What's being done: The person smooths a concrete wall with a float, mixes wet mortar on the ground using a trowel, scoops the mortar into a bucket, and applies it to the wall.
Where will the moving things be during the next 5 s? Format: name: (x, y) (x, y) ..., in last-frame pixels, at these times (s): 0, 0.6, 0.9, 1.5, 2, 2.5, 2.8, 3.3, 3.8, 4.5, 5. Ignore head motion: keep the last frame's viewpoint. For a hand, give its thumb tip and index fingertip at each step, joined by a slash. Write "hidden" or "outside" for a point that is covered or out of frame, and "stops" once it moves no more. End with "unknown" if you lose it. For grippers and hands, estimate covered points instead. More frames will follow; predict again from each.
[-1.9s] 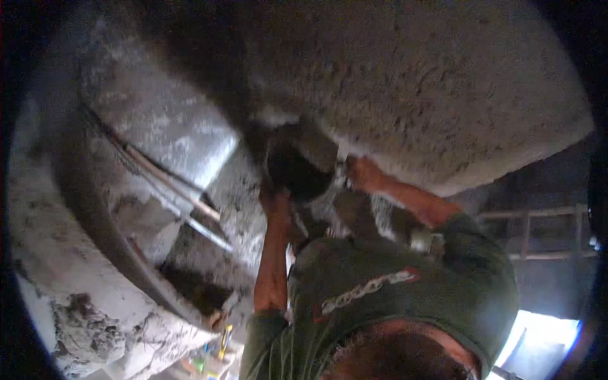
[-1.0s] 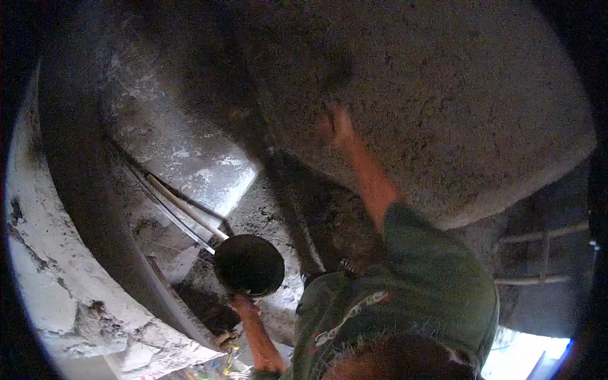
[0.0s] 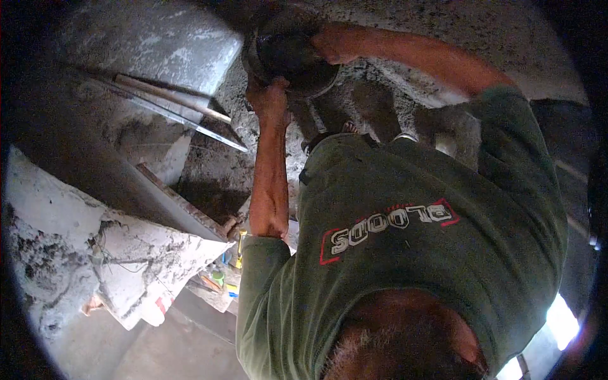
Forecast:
small dark mortar bucket: (293, 52) (319, 36) (324, 33) (311, 41) (283, 64) (246, 131) (244, 135) (289, 88) (315, 61) (317, 58) (270, 102)
steel trowel with wooden handle: (296, 47) (337, 42) (351, 28) (345, 55) (312, 30) outside (272, 21) (285, 75) (333, 66) (350, 58) (289, 36)
left hand: (284, 81)/(269, 60) (311, 63)/(297, 47) (318, 60)/(302, 39) (300, 70)/(289, 55) (270, 89)/(257, 76) (243, 159)/(240, 155) (243, 160)/(236, 160) (275, 114)/(261, 96) (297, 91)/(284, 77) (303, 87)/(291, 72) (266, 134)/(252, 120)
right hand: (332, 46)/(327, 43) (365, 46)/(365, 42) (378, 34)/(381, 30) (371, 70)/(378, 63) (367, 50)/(362, 40) outside (298, 23)/(299, 34) (314, 83)/(314, 79) (356, 79)/(360, 75) (388, 81)/(388, 69) (338, 68)/(325, 56)

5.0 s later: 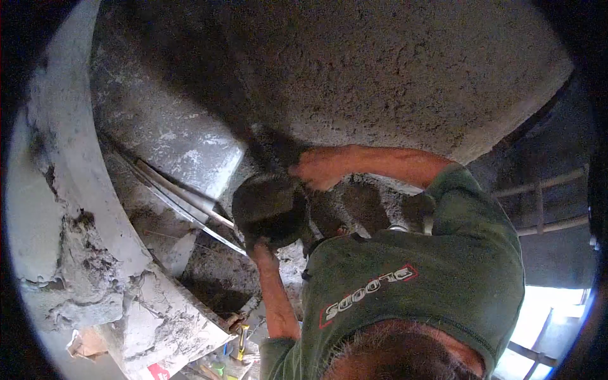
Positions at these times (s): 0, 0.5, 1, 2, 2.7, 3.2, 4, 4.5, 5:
small dark mortar bucket: (270, 210) (250, 245) (276, 185) (310, 151) (293, 163) (249, 205) (252, 222) (293, 161) (316, 144)
steel trowel with wooden handle: (281, 160) (297, 125) (278, 160) (333, 154) (312, 154) (249, 136) (273, 173) (292, 151) (340, 135)
left hand: (268, 236)/(256, 224) (246, 265)/(240, 261) (273, 207)/(263, 197) (307, 177)/(290, 157) (283, 186)/(274, 177) (249, 231)/(237, 227) (238, 244)/(233, 237) (284, 184)/(274, 168) (302, 168)/(290, 153)
right hand: (316, 181)/(306, 173) (311, 146)/(311, 148) (305, 169)/(292, 163) (352, 161)/(352, 156) (346, 168)/(348, 164) (276, 148)/(277, 145) (307, 183)/(304, 182) (317, 152)/(313, 151) (364, 148)/(365, 141)

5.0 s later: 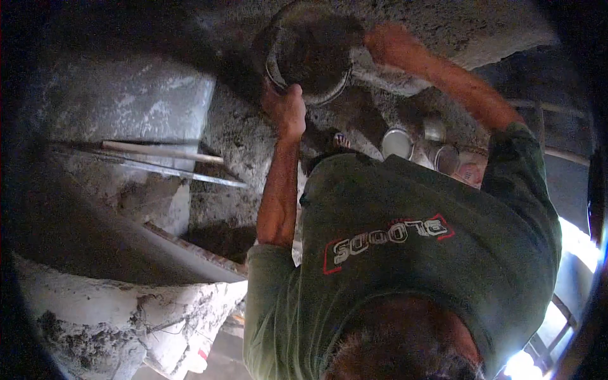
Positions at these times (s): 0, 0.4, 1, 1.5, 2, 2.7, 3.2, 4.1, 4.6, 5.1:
small dark mortar bucket: (309, 54) (308, 61) (245, 160) (254, 215) (259, 99) (331, 52) (379, 46) (365, 45) (254, 51) (252, 53)
steel trowel with wooden handle: (337, 40) (316, 76) (262, 101) outside (281, 67) (346, 57) (398, 54) (365, 45) (353, 23) (361, 86)
left hand: (295, 86)/(275, 71) (292, 98)/(272, 88) (247, 187)/(235, 181) (259, 235)/(249, 234) (257, 131)/(242, 122) (307, 80)/(294, 64) (355, 62)/(348, 47) (331, 31)/(336, 20) (230, 45)/(230, 42) (224, 57)/(225, 52)
right hand: (372, 54)/(371, 46) (343, 95)/(352, 91) (307, 115)/(300, 105) (305, 45)/(306, 50) (326, 63)/(310, 55) (380, 61)/(375, 53) (417, 73)/(420, 72) (362, 65)/(357, 66) (343, 39)/(338, 31) (374, 78)/(389, 87)

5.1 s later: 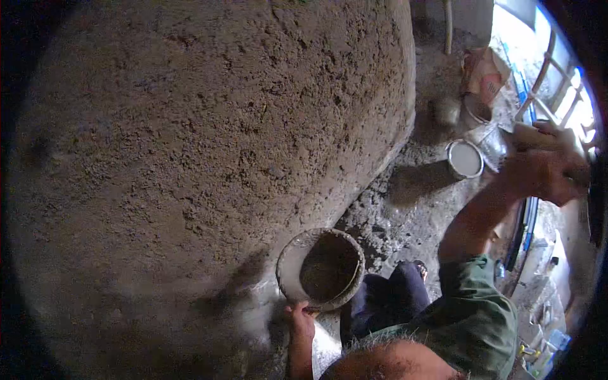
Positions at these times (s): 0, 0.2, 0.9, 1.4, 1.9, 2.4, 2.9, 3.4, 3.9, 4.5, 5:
small dark mortar bucket: (320, 270) (325, 266) (349, 230) (373, 200) (347, 219) (300, 274) (310, 284) (312, 294) (327, 310) (347, 287) (349, 284)
steel trowel with wooden handle: (561, 157) (386, 134) (374, 238) (377, 247) (408, 122) hidden (433, 138) (463, 221) (431, 217) (409, 184) (420, 199)
left hand: (305, 303)/(297, 296) (310, 300)/(297, 293) (337, 258)/(323, 239) (366, 240)/(343, 217) (324, 249)/(316, 244) (302, 306)/(291, 300) (320, 322)/(294, 314) (296, 320)/(299, 318) (319, 329)/(321, 328) (339, 300)/(340, 301) (342, 295)/(341, 297)
right hand: (572, 133)/(565, 121) (413, 171)/(415, 151) (393, 257)/(386, 240) (393, 251)/(392, 242) (466, 125)/(446, 134) unknown

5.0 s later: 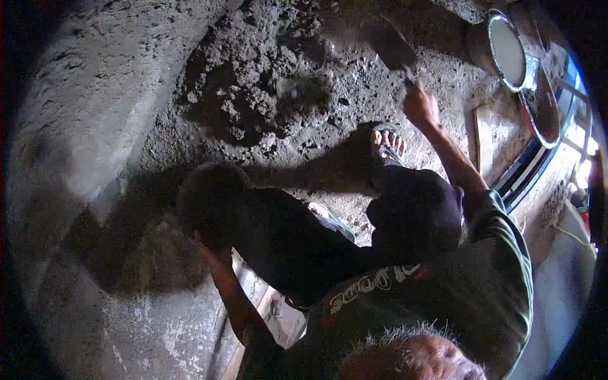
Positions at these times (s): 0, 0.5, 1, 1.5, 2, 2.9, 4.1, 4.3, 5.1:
small dark mortar bucket: (214, 199) (209, 205) (194, 209) (184, 207) (204, 230) (207, 252) (205, 257) (220, 237) (218, 235)
steel trowel with wooden handle: (396, 53) (297, 74) (389, 74) (423, 100) (423, 100) (423, 100) (423, 100) (423, 100) outside
pale-rimmed water bucket: (498, 50) (498, 50) (498, 50) (507, 55) (493, 44) (297, 35) (516, 68) (512, 64) (512, 64)
left hand: (198, 233)/(202, 224) (206, 242)/(206, 233) (211, 233)/(203, 227) (215, 224)/(207, 217) (219, 255)/(212, 248) (221, 280)/(216, 271) (224, 278)/(217, 272) (235, 269)/(231, 272) (245, 269)/(236, 267)
right hand: (406, 92)/(403, 85) (316, 83)/(313, 80) (404, 118)/(412, 114) (495, 40)/(506, 45) (529, 48)/(531, 44) outside (461, 80)/(463, 71) (447, 117)/(450, 109) (382, 11)/(385, 8)

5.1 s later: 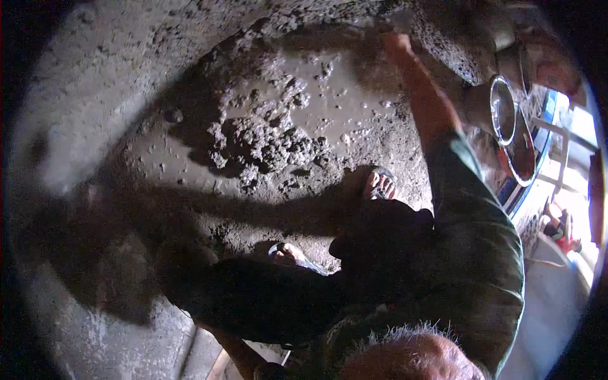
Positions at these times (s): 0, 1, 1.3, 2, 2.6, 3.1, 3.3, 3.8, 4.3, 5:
small dark mortar bucket: (185, 266) (175, 270) (170, 274) (163, 262) (154, 259) (158, 277) (159, 276) (160, 261) (169, 252) (166, 217)
steel trowel with wooden handle: (366, 36) (296, 161) (297, 106) (339, 81) (383, 98) (294, 97) (321, 56) (322, 90) (294, 103) (356, 74)
left hand: (212, 306)/(202, 302) (197, 299)/(193, 295) (194, 301)/(189, 297) (186, 295)/(178, 293) (169, 296)/(163, 284) (189, 308)/(178, 301) (183, 308)/(176, 301) (187, 294)/(178, 293) (176, 289)/(172, 280) (170, 262)/(162, 257)
right hand: (380, 55)/(384, 52) (323, 177)/(325, 172) (313, 128)/(313, 122) (369, 101)/(369, 97) (381, 144)/(380, 133) (312, 125)/(311, 116) (325, 94)/(328, 88) (349, 113)/(349, 106) (319, 109)/(318, 106) (361, 117)/(362, 117)

